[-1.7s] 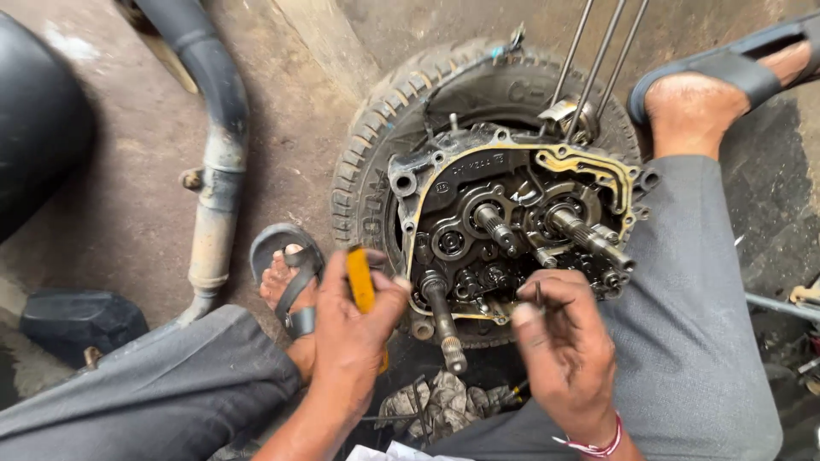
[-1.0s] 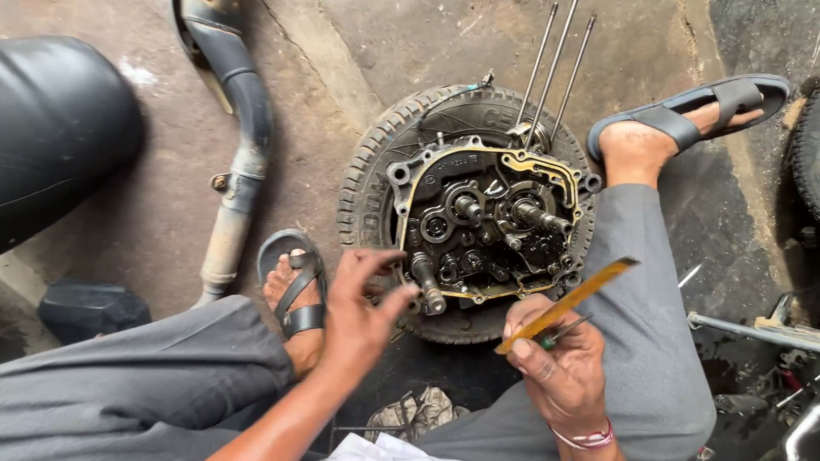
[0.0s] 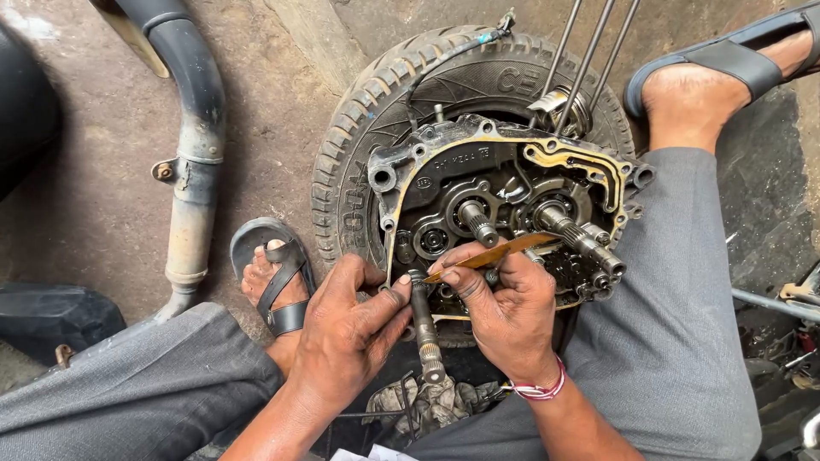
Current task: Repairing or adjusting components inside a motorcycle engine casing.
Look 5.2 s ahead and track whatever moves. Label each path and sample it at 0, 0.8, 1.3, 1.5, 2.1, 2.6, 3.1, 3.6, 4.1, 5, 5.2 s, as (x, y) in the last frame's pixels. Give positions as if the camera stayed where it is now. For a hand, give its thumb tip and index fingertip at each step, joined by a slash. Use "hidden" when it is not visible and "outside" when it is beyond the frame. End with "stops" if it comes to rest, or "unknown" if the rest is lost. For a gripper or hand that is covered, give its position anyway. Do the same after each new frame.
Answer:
yellow hacksaw blade piece: (492, 255) (490, 254) (485, 256) (484, 254) (503, 268) (486, 263) (479, 252) (469, 255) (515, 304) (503, 281) (491, 274)
small green-handled screwdriver: (492, 275) (489, 277) (484, 273) (482, 274) (515, 297) (506, 288) (500, 281) (490, 283) (560, 326) (565, 322) (646, 346)
left hand: (413, 310)/(411, 282) (413, 302)/(410, 275) (390, 306)/(402, 276) (390, 307)/(402, 274) (399, 291)/(401, 277) (401, 288)/(399, 276) (402, 290)/(400, 277) (402, 289)/(400, 275) (403, 305)/(389, 270) (409, 305)/(402, 275) (405, 304)/(405, 274)
right hand: (448, 272)/(449, 262) (443, 267)/(445, 259) (441, 268)/(440, 267) (441, 270)/(441, 267) (474, 284)/(504, 246) (466, 279)/(547, 226) (459, 275)/(538, 222) (456, 275)/(521, 218) (518, 305)/(525, 287) (539, 307)/(561, 270) (596, 335)/(621, 301)

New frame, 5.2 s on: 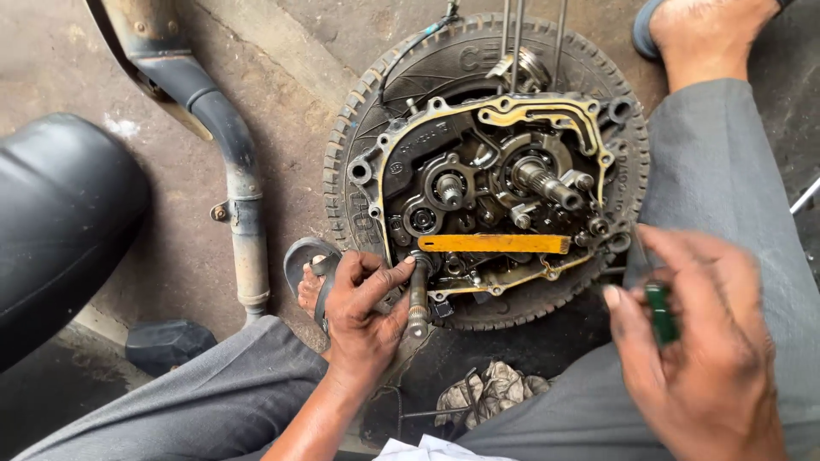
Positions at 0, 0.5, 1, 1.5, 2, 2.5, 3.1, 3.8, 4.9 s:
small green-handled screwdriver: (657, 301) (444, 313) (432, 288) (428, 280) stops
left hand: (417, 289)/(408, 260) (421, 289)/(411, 277) (417, 290)/(407, 271) (416, 288)/(403, 276) (415, 290)/(402, 282) (417, 287)/(402, 283) (417, 278)/(401, 281) (421, 277)/(401, 283) (418, 277)/(394, 286)
right hand: (599, 295)/(622, 255) (451, 326)/(448, 293) (444, 330)/(439, 284) (441, 323)/(434, 277) (445, 320)/(434, 285) (441, 322)/(432, 280) (435, 311)/(428, 289) (437, 305)/(431, 284) (435, 302)/(426, 282)

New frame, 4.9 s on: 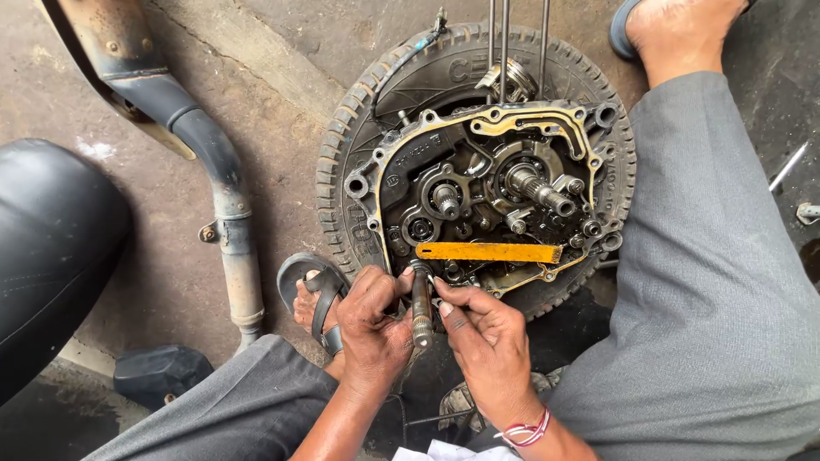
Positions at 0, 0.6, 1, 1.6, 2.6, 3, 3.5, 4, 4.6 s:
small green-handled screwdriver: (436, 289) (436, 285) (435, 285) (456, 291) (465, 292) (448, 295) (439, 283) (440, 275) (440, 272)
left hand: (425, 286)/(402, 297) (424, 286)/(396, 301) (422, 291)/(393, 303) (402, 284)/(387, 253) (411, 285)/(398, 245) (405, 292)/(397, 251) (407, 285)/(393, 247) (407, 279)/(393, 244) (403, 274)/(390, 243)
right hand: (443, 310)/(433, 290) (445, 306)/(434, 291) (449, 305)/(436, 289) (466, 310)/(455, 287) (468, 318)/(461, 277) (461, 317)/(456, 294) (464, 326)/(446, 283) (465, 321)/(447, 278) (460, 312)/(449, 272)

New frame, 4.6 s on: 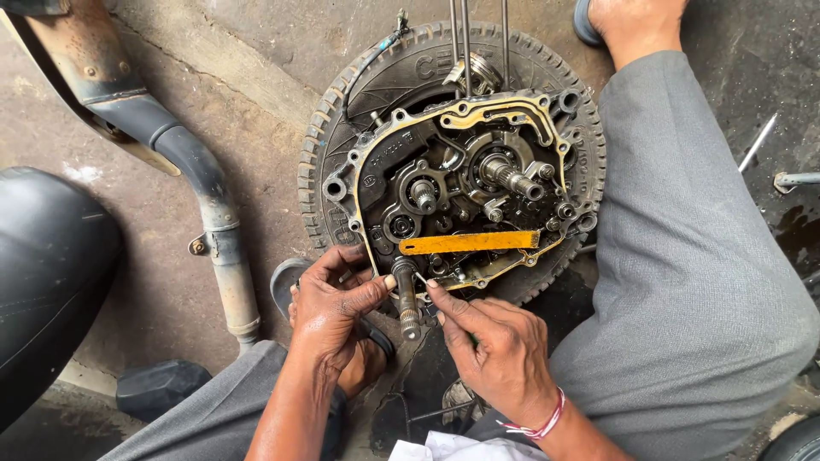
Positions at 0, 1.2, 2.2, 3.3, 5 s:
left hand: (387, 282)/(373, 251) (391, 286)/(378, 254) (390, 288)/(377, 255) (391, 287)/(377, 256) (346, 327)/(321, 301)

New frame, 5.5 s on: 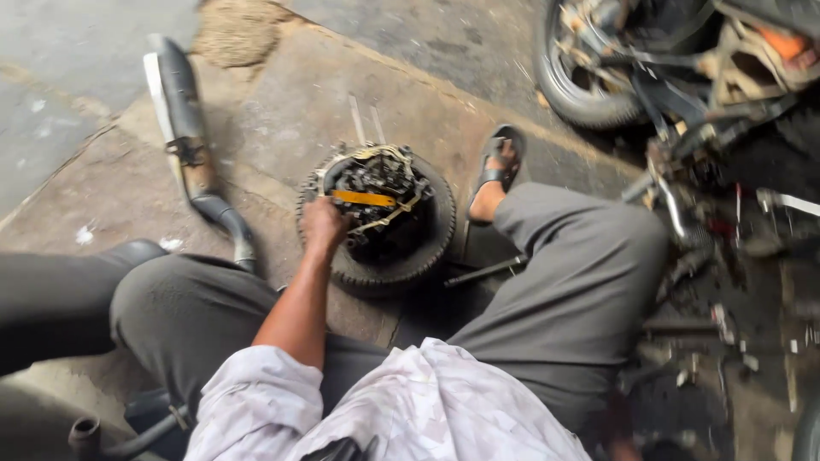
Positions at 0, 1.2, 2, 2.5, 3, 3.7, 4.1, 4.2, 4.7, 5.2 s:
circlip pliers with black and yellow handles: hidden (542, 321) (541, 322) (549, 237) (566, 44) (393, 100) (381, 100) (381, 100) (375, 98) (383, 102)
left hand: (351, 214)/(334, 206) (278, 201)/(292, 198) (325, 213)/(319, 209) (374, 163)/(363, 162) (401, 187)/(367, 171) (389, 178)/(377, 179) (390, 172)/(375, 170) (384, 164)/(369, 156) (377, 142)/(377, 137) (376, 139)/(368, 138)
right hand: (600, 392)/(598, 385) (508, 328)/(516, 320) (516, 324)/(559, 325) (658, 312)/(654, 318) outside/(554, 2) (423, 74)/(421, 66) (409, 82)/(410, 81) (409, 77)/(412, 80) (411, 63)/(411, 62) (418, 80)/(412, 76)

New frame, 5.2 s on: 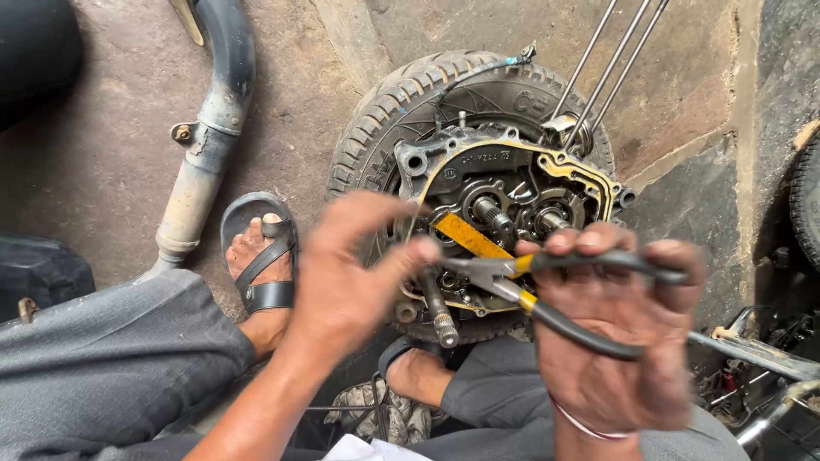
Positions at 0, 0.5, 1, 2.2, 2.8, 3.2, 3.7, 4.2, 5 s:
circlip pliers with black and yellow handles: (525, 283) (513, 281) (500, 289) (488, 284) (527, 229) (534, 218) (525, 238) (522, 227) (518, 221)
left hand: (436, 258)/(423, 225) (421, 280)/(404, 239) (420, 282)/(403, 243) (419, 282)/(403, 248) (410, 273)/(392, 247) (431, 334)/(426, 321) (499, 319)/(495, 298) (507, 289)/(510, 266) (499, 277)/(496, 263)
right hand: (657, 354)/(649, 274) (641, 342)/(622, 271) (614, 360)/(573, 272) (561, 328)/(507, 271) (553, 260)/(500, 213) (539, 244)/(502, 203) (532, 256)/(503, 209) (528, 250)/(493, 196) (522, 244)/(491, 188)

